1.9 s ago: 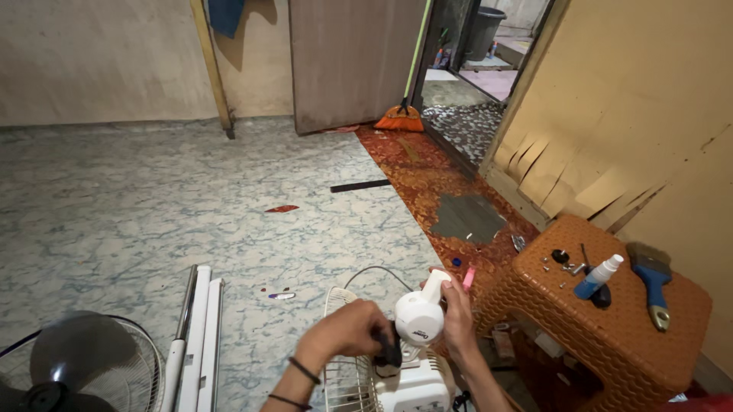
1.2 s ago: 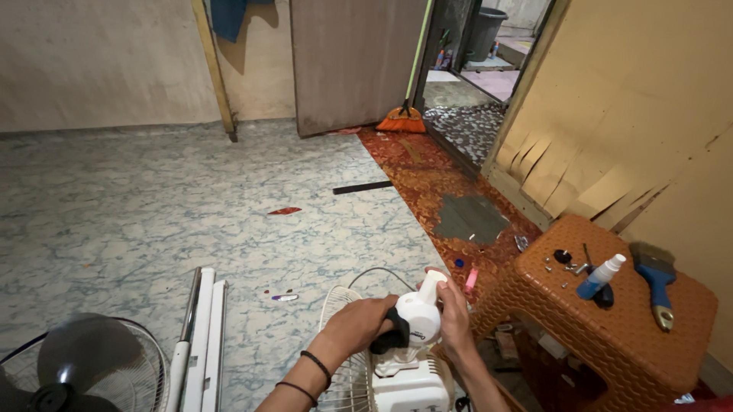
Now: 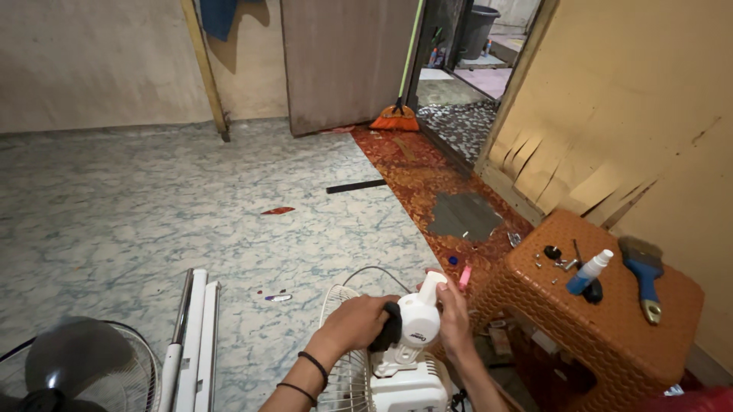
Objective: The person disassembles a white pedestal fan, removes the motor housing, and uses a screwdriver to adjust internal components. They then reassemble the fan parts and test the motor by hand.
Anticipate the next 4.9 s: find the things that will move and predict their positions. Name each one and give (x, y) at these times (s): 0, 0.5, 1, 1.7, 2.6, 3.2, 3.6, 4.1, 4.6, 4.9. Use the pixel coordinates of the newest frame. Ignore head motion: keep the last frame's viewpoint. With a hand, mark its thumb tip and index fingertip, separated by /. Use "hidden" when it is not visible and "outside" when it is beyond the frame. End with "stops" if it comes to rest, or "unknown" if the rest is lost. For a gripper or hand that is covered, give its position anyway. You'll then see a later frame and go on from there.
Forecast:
black cloth: (388, 327) (377, 283) (396, 302) (380, 301) (367, 300) (379, 308) (372, 305) (395, 280) (500, 228) (648, 228)
left hand: (384, 317)/(400, 304) (363, 279)/(365, 265) (405, 321)/(406, 301) (390, 274)/(378, 280) (375, 289)/(360, 295) (381, 288)/(372, 293) (369, 275)/(368, 280) (386, 281)/(378, 261) (411, 327)/(403, 287) (406, 335)/(422, 299)
right hand: (441, 284)/(426, 272) (450, 282)/(432, 271) (450, 283)/(433, 271) (453, 285)/(436, 273) (428, 307)/(429, 285) (454, 283)/(468, 263) (403, 289)/(403, 265) (417, 271)/(403, 250) (526, 233)/(533, 214) (731, 257)/(704, 227)

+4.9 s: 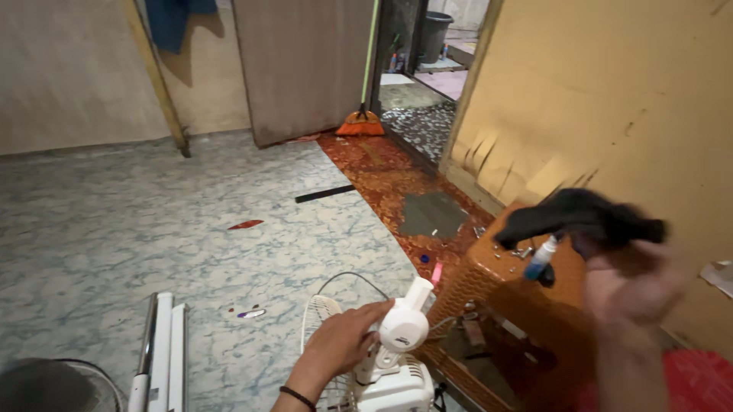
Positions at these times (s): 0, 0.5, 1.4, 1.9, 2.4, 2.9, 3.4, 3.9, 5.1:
white fan motor head with rear grille: (384, 368) (389, 370) (395, 366) (388, 369) (388, 368) (391, 368) (387, 370) (378, 372) (382, 403)
black cloth: (578, 217) (602, 272) (583, 286) stops
black-handled screwdriver: (546, 275) (546, 275) (546, 275) (546, 275) (546, 275) (553, 280) (584, 258) hidden (408, 339)
left hand: (378, 339)/(392, 302) (388, 349)/(389, 305) (394, 346)/(392, 304) (381, 345)/(384, 302) (384, 348)/(386, 301) (387, 348)/(389, 304) (383, 346)/(388, 306) (354, 343)/(385, 305) outside/(381, 363)
right hand: (656, 238)/(633, 214) (628, 259)/(626, 251) (529, 310)/(537, 291) (461, 338)/(464, 329) (563, 286)/(570, 277) (543, 286)/(553, 268) (595, 266)/(606, 258) unknown

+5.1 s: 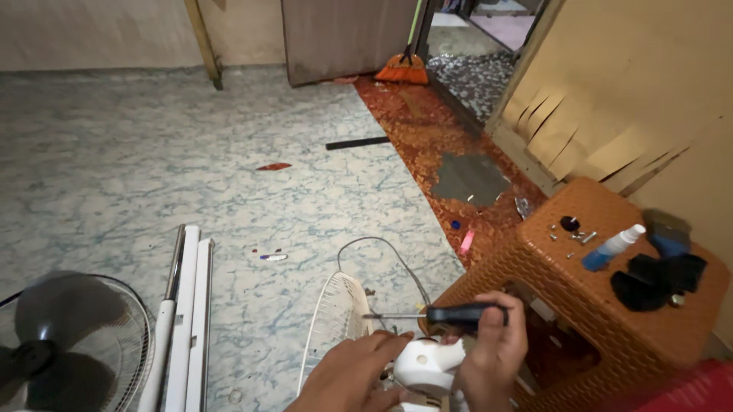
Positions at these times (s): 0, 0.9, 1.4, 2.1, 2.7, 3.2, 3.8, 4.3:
white fan motor head with rear grille: (410, 375) (371, 395) (357, 383) (358, 388) (367, 386) (375, 391) (349, 390) (326, 394)
black-handled screwdriver: (444, 314) (479, 406) outside (403, 382) (401, 347) (396, 341) (442, 332) (447, 354)
left hand: (398, 397)/(413, 335) outside/(387, 386) outside/(374, 402) outside/(370, 366) (377, 401)/(380, 350) (385, 405)/(384, 347) (332, 403)/(344, 343) outside/(320, 365)
right hand: (493, 307)/(478, 299) (550, 382)/(518, 386) (527, 399)/(501, 401) (435, 396)/(430, 369) (415, 356)/(416, 329) (396, 330)/(417, 322) (473, 323)/(474, 303) (486, 337)/(480, 331)

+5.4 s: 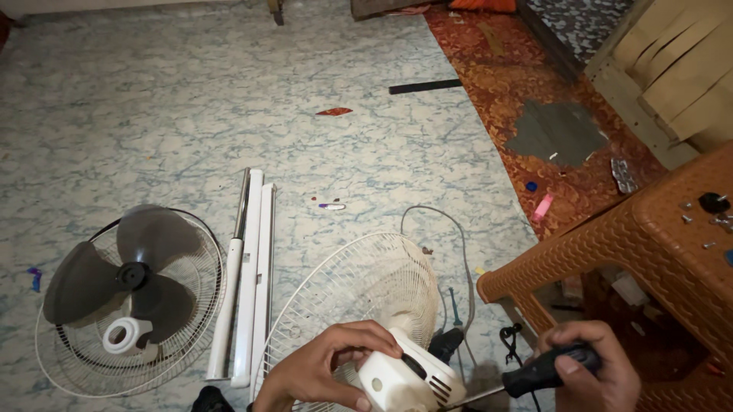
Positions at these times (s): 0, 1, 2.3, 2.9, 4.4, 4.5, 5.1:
white fan motor head with rear grille: (396, 364) (431, 355) (447, 363) (381, 340) (346, 313) (351, 307) (371, 300)
black-handled screwdriver: (529, 378) hidden (566, 374) (473, 316) (385, 251) (411, 246) (524, 277)
left hand: (364, 403)/(396, 355) (438, 375)/(451, 325) (410, 344)/(426, 295) (335, 322)/(332, 277) (355, 260)/(352, 225) (358, 256)/(354, 223) (401, 242)/(395, 212)
right hand: (563, 355)/(563, 340) (451, 386)/(467, 321) (529, 379)/(525, 326) (436, 335)/(433, 288) (359, 279)/(355, 229) (380, 260)/(383, 221) (527, 273)/(540, 257)

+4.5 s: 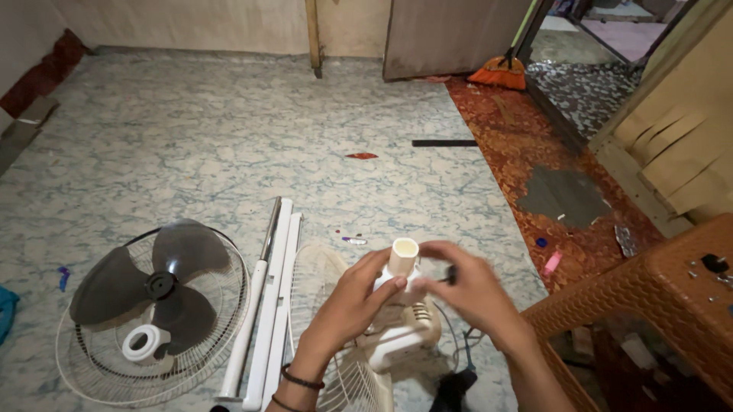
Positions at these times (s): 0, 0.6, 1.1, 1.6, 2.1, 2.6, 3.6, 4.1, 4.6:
white fan motor head with rear grille: (389, 327) (409, 322) (428, 326) (429, 328) (432, 327) (430, 331) (412, 332) (389, 330) (382, 334)
black-handled screwdriver: (450, 276) (551, 318) outside outside outside outside outside hidden hidden
left hand: (405, 279)/(399, 250) (442, 270)/(436, 244) (456, 273)/(451, 250) (451, 274)/(443, 251) (453, 272)/(446, 250) (451, 274)/(444, 252) (431, 275)/(425, 252) (402, 275)/(398, 250) (383, 280)/(382, 256)
right hand: (419, 286)/(422, 252) (552, 315)/(564, 301) (729, 346)/outside outside outside outside (463, 358)/(475, 336) (400, 351)/(407, 298) (402, 361)/(402, 301)

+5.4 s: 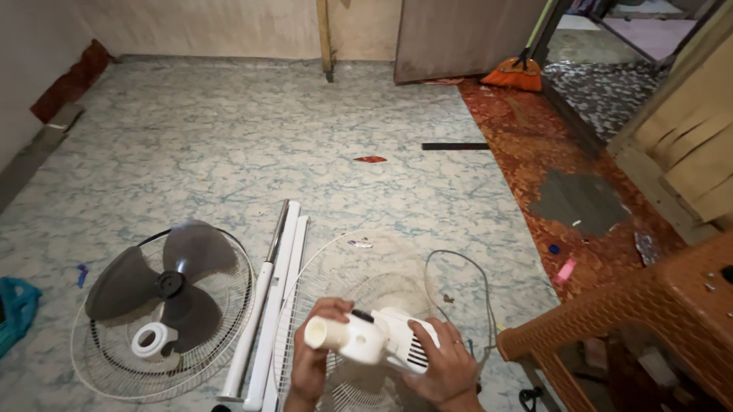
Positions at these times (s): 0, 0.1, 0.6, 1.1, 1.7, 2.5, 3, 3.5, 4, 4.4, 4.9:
white fan motor head with rear grille: (389, 338) (387, 332) (397, 329) (403, 328) (395, 316) (400, 340) (425, 356) (424, 336) (389, 332) (374, 340) (357, 352)
left hand: (327, 347)/(347, 322) (320, 358)/(341, 337) (315, 375)/(330, 359) (338, 336)/(319, 336) (374, 349)/(362, 342) (405, 344)/(395, 351) (425, 334)/(423, 338) (413, 342)/(411, 327) (385, 362)/(370, 344) (398, 375)/(370, 360) (383, 389)/(355, 368)
right hand: (397, 365)/(412, 319) (401, 365)/(414, 322) (405, 370)/(431, 338) (416, 373)/(440, 344) (404, 391)/(430, 350) (459, 406)/(461, 387) (518, 369)/(510, 368) (528, 309)/(517, 307) (454, 307)/(457, 286) (429, 297)/(424, 278) (410, 321)/(414, 287)

